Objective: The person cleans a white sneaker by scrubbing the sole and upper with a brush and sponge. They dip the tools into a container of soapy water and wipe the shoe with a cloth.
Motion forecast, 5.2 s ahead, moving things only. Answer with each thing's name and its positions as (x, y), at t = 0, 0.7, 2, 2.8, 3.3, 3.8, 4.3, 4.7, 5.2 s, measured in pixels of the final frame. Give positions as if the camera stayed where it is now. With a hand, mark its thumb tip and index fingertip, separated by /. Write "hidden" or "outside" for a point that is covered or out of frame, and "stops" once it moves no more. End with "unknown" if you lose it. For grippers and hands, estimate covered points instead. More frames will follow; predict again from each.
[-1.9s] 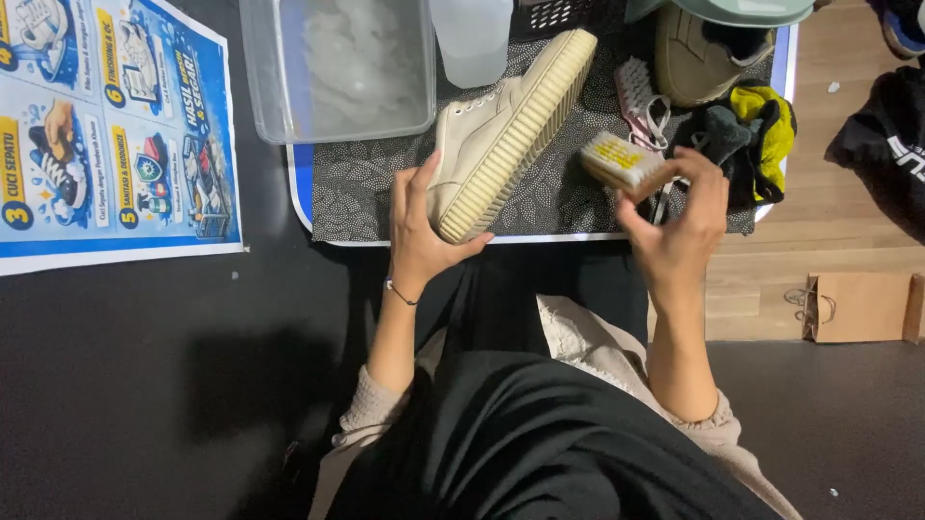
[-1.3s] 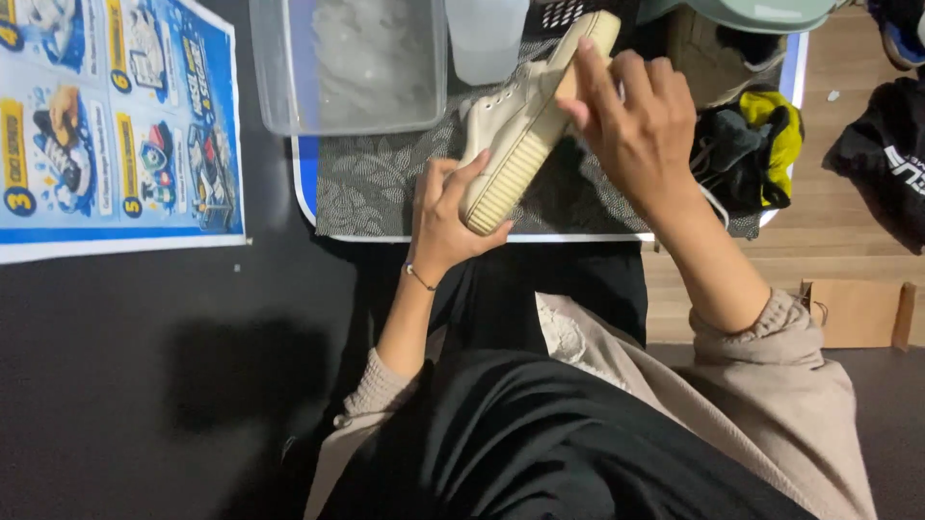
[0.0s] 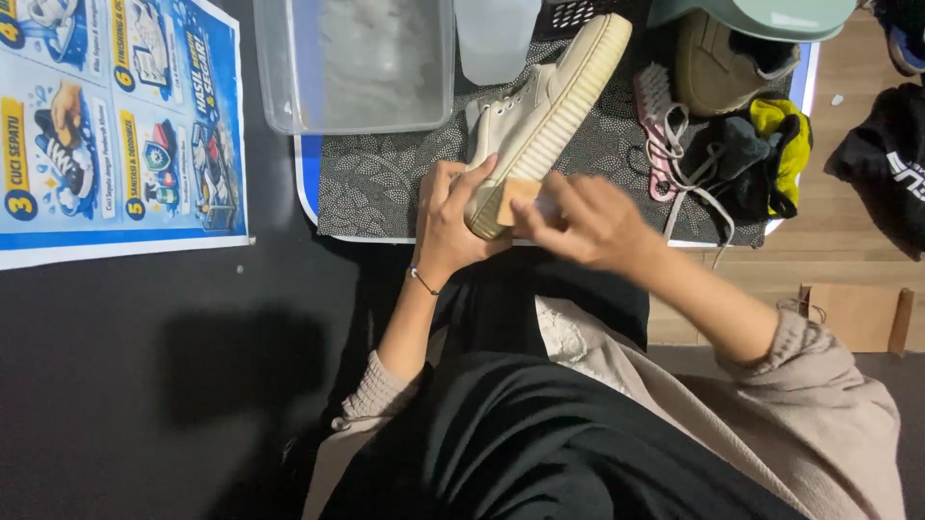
white sneaker with ribbed sole: (542, 124) (545, 116) (546, 118) (544, 112) (544, 117) (542, 118) (548, 114) (536, 132) (529, 148)
wooden scrub brush: (523, 202) (525, 181) (521, 179) (491, 206) (523, 167) (528, 153) (538, 148) (641, 36) (654, 53)
left hand: (517, 230)/(495, 160) (515, 227)/(492, 154) (470, 178)/(490, 154) (473, 164)/(493, 145) (472, 168)/(494, 149) (469, 165)/(491, 148) (474, 169)/(490, 148) (462, 178)/(482, 166) (445, 176)/(470, 169)
right hand: (539, 203)/(525, 206) (526, 195)/(520, 192) (525, 201)/(516, 182) (501, 229)/(497, 218) (528, 198)/(518, 185) (533, 173)/(524, 164) (539, 176)/(534, 153) (647, 39)/(646, 32) (659, 64)/(664, 51)

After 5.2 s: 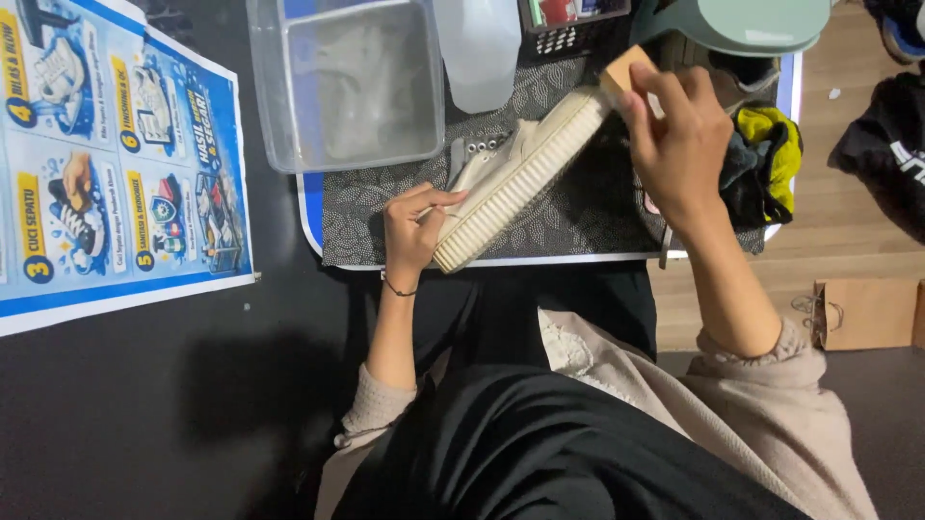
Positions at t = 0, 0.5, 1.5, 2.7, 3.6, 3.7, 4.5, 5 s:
wooden scrub brush: (627, 78) (629, 87) (566, 153) (587, 139) (546, 174) (508, 230) (507, 206) (511, 197)
right hand: (633, 89)/(637, 76) (645, 87)/(636, 85) (553, 179)/(568, 159) (581, 163)/(586, 142) (538, 196)/(544, 182) (505, 252)/(504, 236) (502, 227)/(498, 213) (512, 218)/(507, 203)

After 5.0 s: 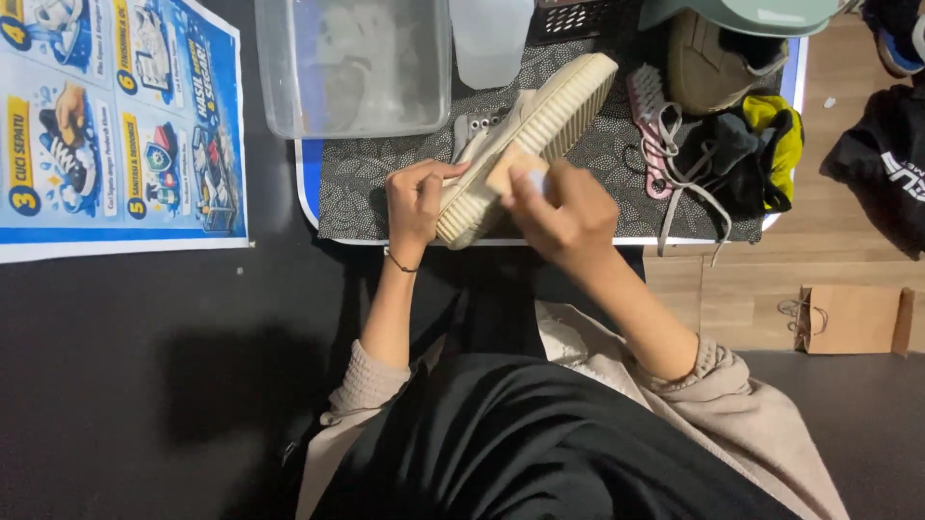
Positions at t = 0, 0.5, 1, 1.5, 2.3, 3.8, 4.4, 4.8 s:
wooden scrub brush: (516, 173) (451, 242) (484, 170) (474, 182) (613, 71) (617, 182) stops
yellow and gray cloth: (749, 153) (749, 153) (749, 153) (749, 153) (749, 153) (751, 146) (689, 72) (599, 56)
right hand: (517, 193)/(512, 177) (460, 265)/(460, 247) (498, 199)/(496, 190) (485, 202)/(486, 200) (607, 84)/(618, 74) (717, 151)/(792, 121) (649, 117)/(720, 49) (602, 76)/(605, 58)

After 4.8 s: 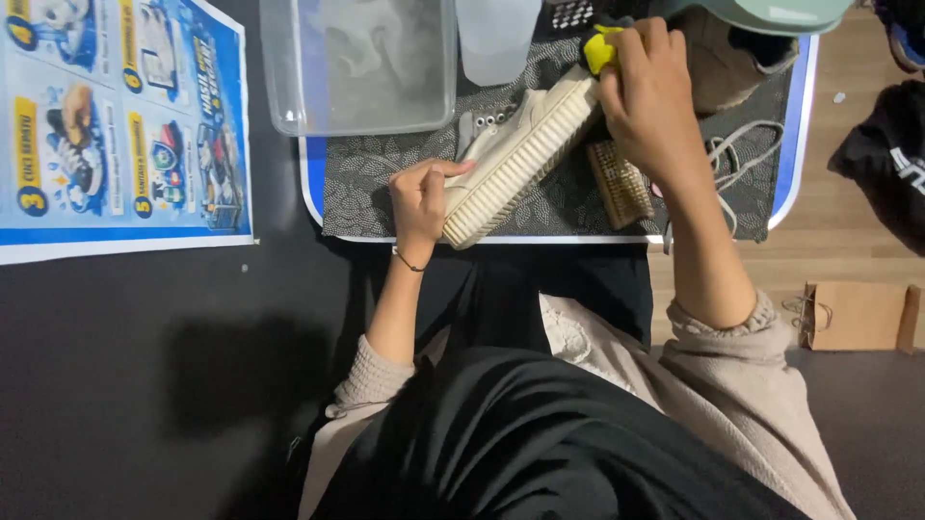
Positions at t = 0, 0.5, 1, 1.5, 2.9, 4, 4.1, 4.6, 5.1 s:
white sneaker with ribbed sole: (520, 153) (516, 139) (532, 139) (538, 133) (532, 146) (531, 145) (533, 146) (528, 139) (521, 132)
yellow and gray cloth: (607, 49) (533, 130) (525, 186) (503, 174) (480, 254) (596, 245) (627, 241) (779, 141) (790, 142)
left hand: (437, 166)/(468, 171) (436, 162)/(469, 168) (437, 162)/(467, 173) (428, 161)/(460, 173) (430, 143)/(468, 167) (427, 141)/(465, 160) (436, 143)/(463, 161) (462, 151)/(469, 132) (452, 136)/(457, 125)
right hand: (610, 69)/(612, 51) (505, 171)/(509, 166) (546, 209)/(519, 168) (484, 206)/(484, 188) (468, 283)/(476, 275) (621, 242)/(600, 248) (666, 231)/(636, 231) (788, 145)/(816, 120) (694, 173)/(693, 180)

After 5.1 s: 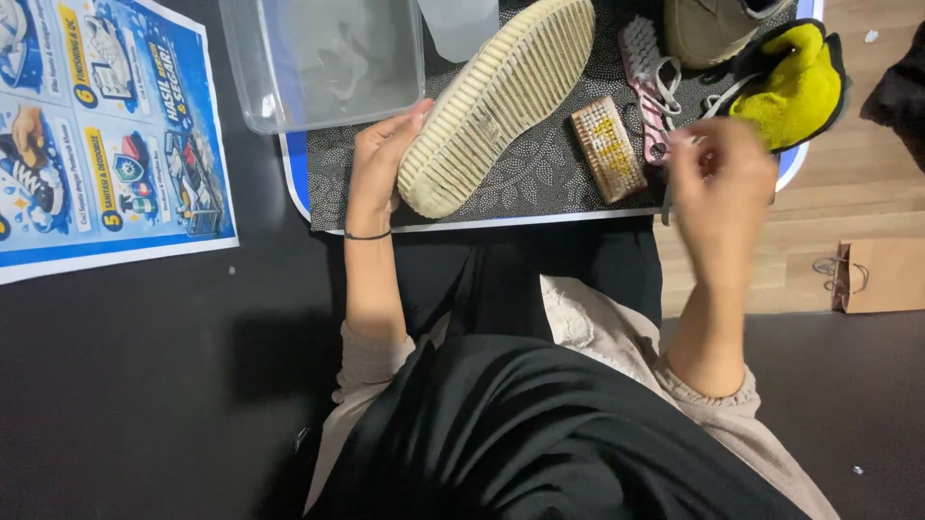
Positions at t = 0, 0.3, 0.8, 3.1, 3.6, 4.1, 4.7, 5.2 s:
white sneaker with ribbed sole: (497, 107) (496, 106) (497, 96) (503, 128) (501, 124) stops
yellow and gray cloth: (786, 90) (786, 90) (786, 90) hidden (798, 110) (896, 88) (632, 74) (618, 67)
left hand: (424, 118)/(432, 105) (423, 112)/(430, 108) (418, 124)/(436, 111) (421, 135)/(435, 121) (419, 136)/(435, 124) (422, 131)/(440, 119) (430, 141)/(437, 124) (428, 141)/(437, 124)
right hand: (682, 135)/(682, 142) (587, 184)/(641, 156) (606, 150)/(624, 122) unknown

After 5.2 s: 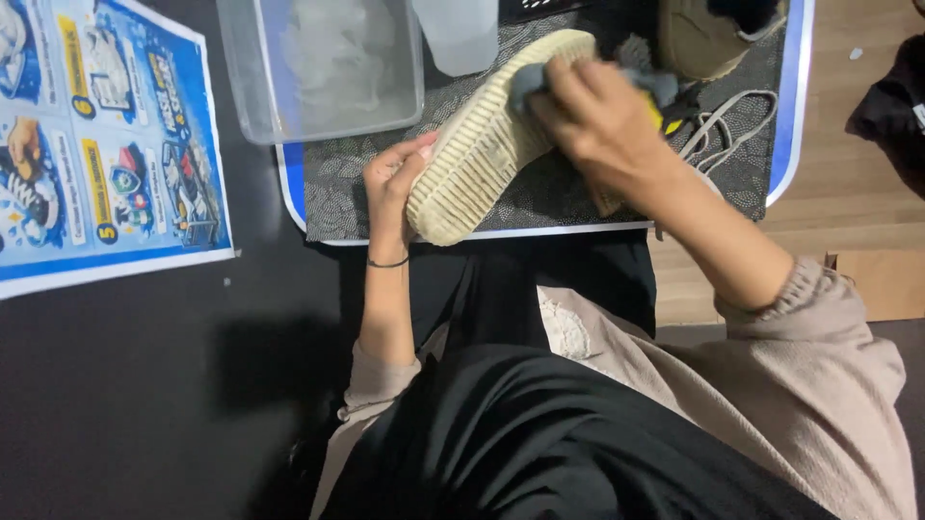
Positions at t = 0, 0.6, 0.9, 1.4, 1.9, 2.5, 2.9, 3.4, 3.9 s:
yellow and gray cloth: (614, 90) (567, 72) (564, 86) (569, 73) (542, 132) (529, 133) (533, 133) (532, 113) (583, 121)
right hand: (556, 84)/(547, 85) (571, 76)/(560, 72) (583, 82)/(561, 78) (582, 66)/(557, 60) (540, 135)/(509, 143) (523, 138)/(489, 143) (538, 139)/(493, 141) (511, 144)/(523, 110) (514, 167)/(495, 162)

